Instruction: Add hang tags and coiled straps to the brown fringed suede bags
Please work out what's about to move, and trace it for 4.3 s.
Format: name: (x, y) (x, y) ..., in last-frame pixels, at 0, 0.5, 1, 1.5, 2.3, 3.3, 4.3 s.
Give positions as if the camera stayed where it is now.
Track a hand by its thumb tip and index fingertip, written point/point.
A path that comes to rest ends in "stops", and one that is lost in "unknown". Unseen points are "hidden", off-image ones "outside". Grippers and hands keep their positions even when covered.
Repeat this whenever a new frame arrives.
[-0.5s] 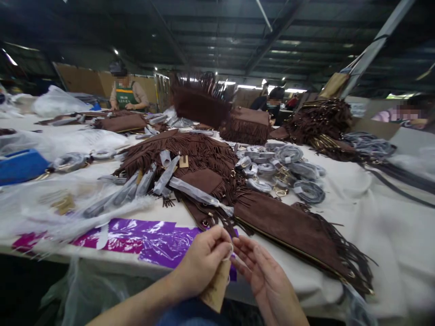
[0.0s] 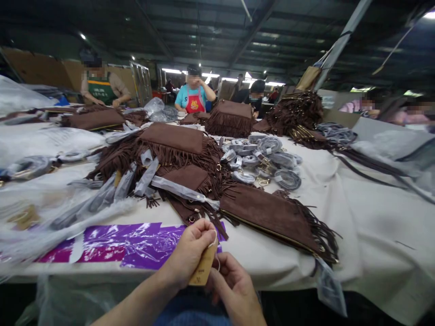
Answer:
kraft paper hang tag with string: (204, 264) (206, 258) (242, 307) (235, 259) (243, 234) (230, 235) (229, 237)
left hand: (220, 228)/(212, 234) (219, 227)/(210, 229) (242, 314)/(236, 293) (216, 208)/(220, 204) (204, 199)/(218, 201) (208, 210)/(205, 210) (206, 210)/(203, 206)
right hand: (210, 268)/(207, 267) (219, 272)/(212, 282) (331, 289)/(321, 305) (271, 229)/(265, 232) (227, 199)/(226, 201) (218, 204)/(218, 210) (215, 206)/(207, 208)

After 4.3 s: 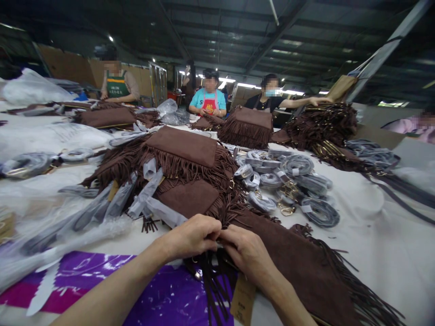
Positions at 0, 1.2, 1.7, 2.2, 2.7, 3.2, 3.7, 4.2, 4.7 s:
kraft paper hang tag with string: (243, 300) (240, 303) (236, 288) (231, 274) (231, 274) (232, 274) (232, 274) (235, 274) (243, 239)
left hand: (213, 248)/(210, 244) (218, 245)/(220, 252) (214, 218)/(215, 223) (216, 232)/(218, 239) (215, 225)/(216, 223) (219, 224)/(219, 222) (224, 238)/(222, 241) (220, 232)/(219, 232) (210, 214)/(210, 218)
right hand: (224, 242)/(214, 243) (232, 249)/(222, 253) (220, 238)/(218, 237) (223, 227)/(225, 238) (220, 234)/(218, 241) (218, 233)/(216, 240) (223, 228)/(228, 241) (225, 240)/(224, 235) (252, 243)/(235, 220)

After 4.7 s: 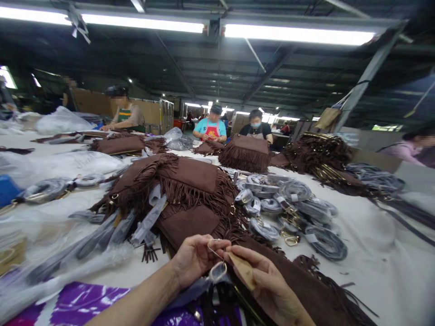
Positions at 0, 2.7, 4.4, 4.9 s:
kraft paper hang tag with string: (243, 271) hidden (188, 320) (188, 320)
left hand: (210, 242)/(211, 247) (86, 279)/(93, 284) (87, 284)/(101, 257) unknown
right hand: (251, 275)/(235, 250) (143, 277)/(135, 281) (228, 259)/(228, 279) unknown

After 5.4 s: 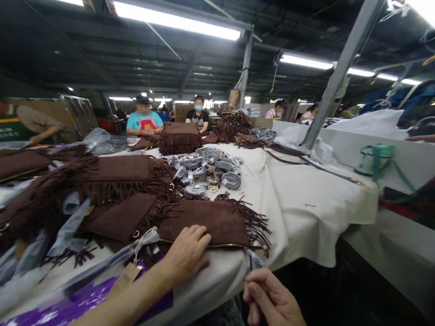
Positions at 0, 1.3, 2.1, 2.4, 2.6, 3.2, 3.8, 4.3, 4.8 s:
coiled strap in plastic wrap with gold clasp: (195, 191) (195, 191) (195, 191) (195, 191) (195, 191) (195, 191) (195, 191) (196, 195) (149, 219)
thin plastic loop fastener: hidden hidden (173, 225) (178, 225) (176, 226) (174, 214) (177, 219) stops
left hand: (206, 259)/(212, 248) (187, 229)/(192, 215) (178, 211)/(181, 213) (178, 211)/(180, 213) (177, 212)/(179, 214) (176, 215)/(179, 215) (180, 198)/(178, 203) (189, 193)/(185, 187) (139, 222)/(154, 207)
right hand: (251, 282)/(244, 289) (191, 224)/(193, 234) (184, 215)/(185, 223) (183, 222)/(186, 233) (180, 218)/(183, 229) (173, 215)/(180, 221) (179, 219)/(181, 227) stops

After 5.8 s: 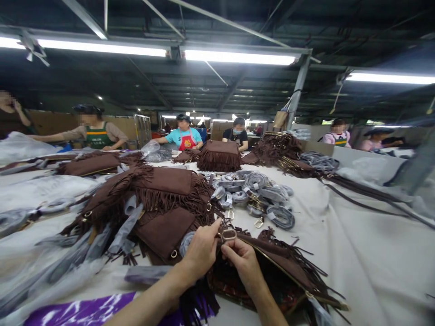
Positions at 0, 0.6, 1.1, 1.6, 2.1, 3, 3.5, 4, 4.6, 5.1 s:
thin plastic loop fastener: (221, 237) (223, 241) (227, 245) (229, 240) (229, 239) hidden hidden (223, 248) (224, 255) (223, 254)
left hand: (213, 238)/(220, 221) (219, 242)/(228, 240) (217, 235)/(224, 235) (228, 251)/(235, 259) (228, 250)/(226, 259) unknown
right hand: (222, 246)/(225, 257) (221, 242)/(223, 250) (232, 259)/(234, 265) (231, 231)/(232, 245) (234, 234)/(231, 234) unknown

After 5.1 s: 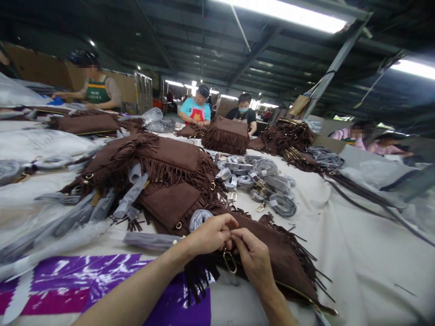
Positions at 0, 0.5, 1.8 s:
brown fringed suede bag: (272, 254) (263, 252) (265, 257)
coiled strap in plastic wrap with gold clasp: (200, 221) (206, 229) hidden
left hand: (227, 239)/(239, 232) (198, 223)/(201, 212) (262, 282)/(267, 267)
right hand: (235, 236)/(227, 241) (262, 263)/(249, 252) (256, 247)/(247, 243)

